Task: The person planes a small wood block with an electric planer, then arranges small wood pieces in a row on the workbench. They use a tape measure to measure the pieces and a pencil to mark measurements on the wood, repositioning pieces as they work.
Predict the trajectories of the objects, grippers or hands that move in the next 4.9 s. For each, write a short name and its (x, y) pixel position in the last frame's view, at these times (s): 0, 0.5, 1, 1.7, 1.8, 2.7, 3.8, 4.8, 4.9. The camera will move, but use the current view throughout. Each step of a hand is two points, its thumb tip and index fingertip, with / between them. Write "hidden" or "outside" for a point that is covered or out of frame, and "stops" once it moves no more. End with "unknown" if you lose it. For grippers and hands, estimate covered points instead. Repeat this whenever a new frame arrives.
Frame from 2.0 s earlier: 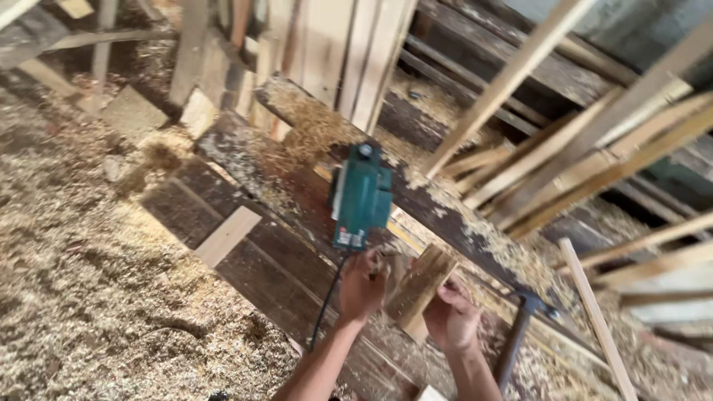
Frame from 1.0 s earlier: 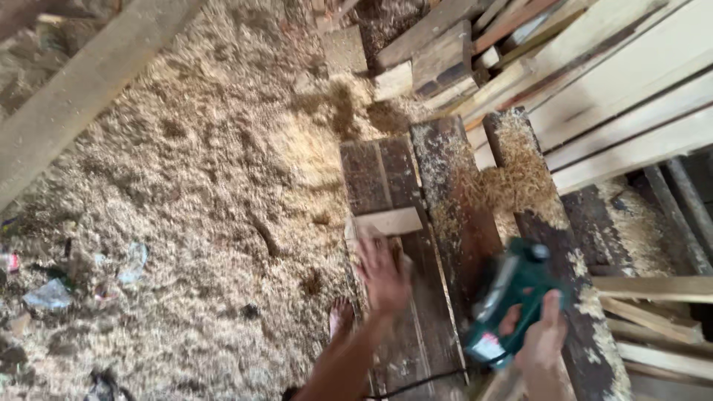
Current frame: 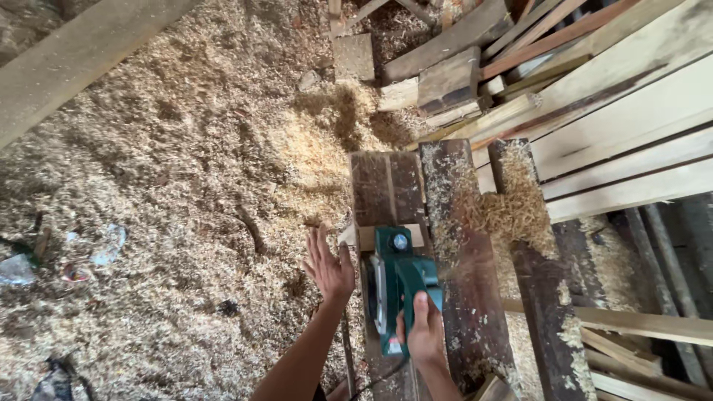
green electric planer: (401, 287) (447, 287) (502, 301) (503, 304) (503, 305) (499, 320) (411, 293) (495, 261) (495, 261)
small grey-brown wood block: (390, 274) (390, 274) (403, 267) (425, 279) (425, 281) (396, 277) hidden (403, 276) (416, 300)
left hand: (345, 234)/(320, 217) (371, 259)/(362, 255) (392, 262)/(403, 259) (413, 286)/(422, 256) (412, 286)/(422, 255) (396, 286)/(384, 274) (361, 225)/(334, 206) (413, 289)/(398, 241) (429, 314)/(426, 270)
right hand: (424, 292)/(400, 300) (483, 280)/(454, 278) (551, 297)/(520, 289) (550, 306)/(519, 292) (550, 306)/(519, 292) (542, 304)/(512, 300) (436, 300)/(412, 311) (503, 325)/(495, 311) (471, 341)/(474, 327)

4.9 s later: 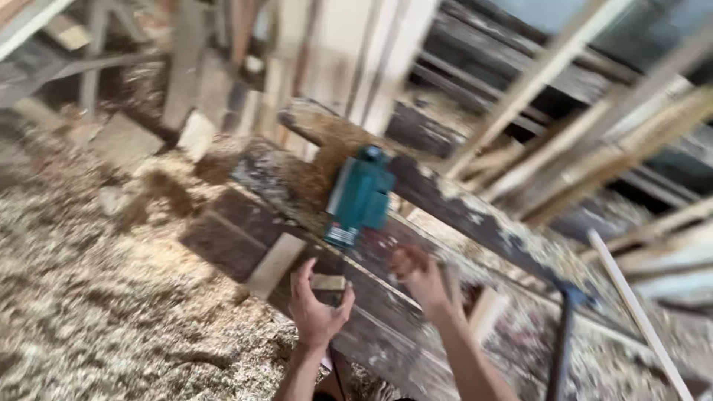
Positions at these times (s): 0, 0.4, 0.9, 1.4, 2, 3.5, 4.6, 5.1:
small grey-brown wood block: (328, 285) (444, 303) (443, 282) (469, 298) (485, 318) hidden hidden hidden
left hand: (350, 281)/(317, 256) (424, 294)/(413, 288) (446, 283)/(423, 271) (463, 303)/(445, 281) (476, 325)/(459, 288) outside/(21, 300) outside outside
right hand: (397, 261)/(393, 249) (447, 337)/(459, 307) (430, 311)/(443, 290) (468, 313)/(478, 304) (514, 357)/(531, 351) (109, 310)/(107, 292) outside outside

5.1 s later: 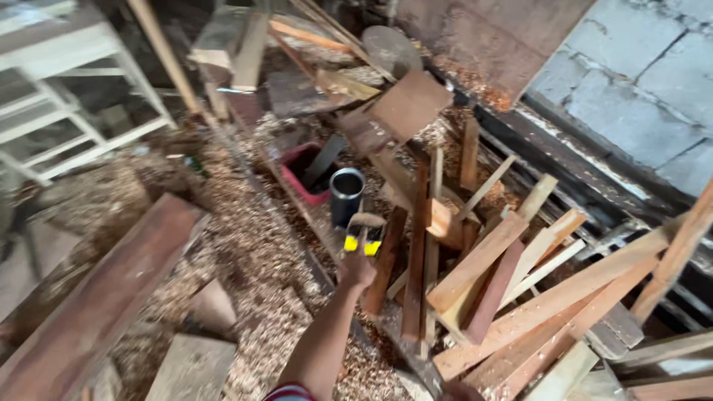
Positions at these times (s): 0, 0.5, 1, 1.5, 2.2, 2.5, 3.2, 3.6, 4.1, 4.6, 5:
yellow and black box of nails: (364, 235) (374, 284) outside outside hidden hidden outside hidden hidden hidden hidden
left hand: (371, 259)/(362, 229) (366, 313)/(373, 299) outside outside unknown
right hand: (438, 371)/(440, 361) (451, 374)/(453, 363) outside outside unknown

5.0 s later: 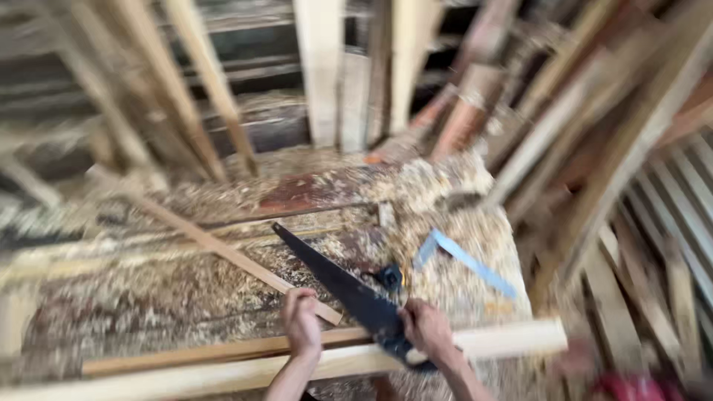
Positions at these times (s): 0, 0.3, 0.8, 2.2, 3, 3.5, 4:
hand saw: (354, 296) (380, 202) (386, 208) stops
black tape measure: (389, 277) (389, 277) (391, 280) (309, 266) (298, 270) stops
metal try square: (462, 256) (462, 256) (464, 265) (336, 221) (336, 230) stops
orange pencil: (497, 306) (497, 306) (497, 306) (333, 266) (330, 281) stops
long pale wood plank: (278, 371) (278, 371) (278, 371) (278, 371) outside outside (126, 272)
left hand: (310, 298)/(315, 292) (345, 302)/(354, 298) (402, 287)/(379, 267) (336, 285)/(312, 256) outside/(305, 359) (284, 357)/(287, 343) (233, 263)/(223, 230)
right hand: (400, 303)/(406, 307) (415, 200)/(421, 205) (495, 316)/(488, 301) (346, 270)/(348, 264) (367, 380)/(363, 350) (350, 348)/(352, 333) (357, 280)/(359, 249)

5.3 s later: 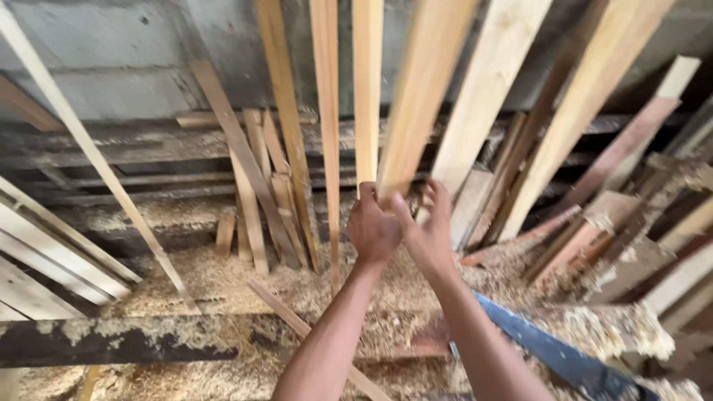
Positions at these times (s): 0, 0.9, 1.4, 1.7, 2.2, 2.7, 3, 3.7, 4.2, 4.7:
long pale wood plank: (421, 95) (365, 171) (365, 261) stops
left hand: (403, 199)/(376, 189) (373, 222)/(361, 218) outside outside outside outside outside outside outside outside
right hand: (392, 196)/(426, 172) (443, 350)/(444, 341) outside outside outside outside outside outside outside outside

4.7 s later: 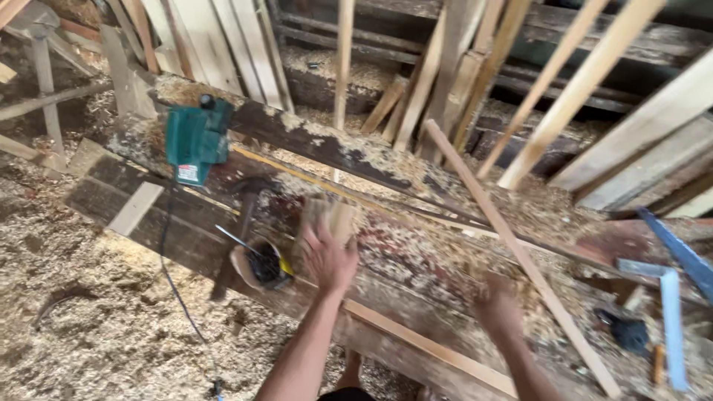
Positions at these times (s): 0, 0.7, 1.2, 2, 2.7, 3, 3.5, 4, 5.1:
small grey-brown wood block: (315, 223) (322, 222) (384, 244) (452, 317) (470, 339) (445, 307) (397, 290) (366, 304) (390, 307)
small pale wood block: (343, 223) (355, 241) (503, 340) (509, 352) stops
small dark grey wood block: hidden hidden hidden (532, 370) (537, 363) (564, 370) (568, 380) stops
small brown wood block: hidden hidden hidden (467, 334) (485, 352) (450, 337) (444, 313) (437, 321) (437, 321)
small streaked wood block: hidden hidden (360, 229) (362, 237) (362, 237) (362, 237) (362, 237) (363, 237) outside
left hand: (356, 237)/(316, 209) (336, 240)/(311, 224) (395, 270)/(370, 256) (465, 337)/(451, 323) (487, 352)/(469, 341) (462, 317)/(425, 294) (415, 298)/(385, 276) (398, 304)/(385, 283) (566, 382)/(551, 333)
right hand: (475, 294)/(484, 269) (349, 249)/(352, 249) (500, 349)/(505, 338) (537, 369)/(523, 357) (545, 360)/(533, 348) (559, 373)/(572, 364) (428, 325)/(456, 306) (361, 264)/(386, 243) outside

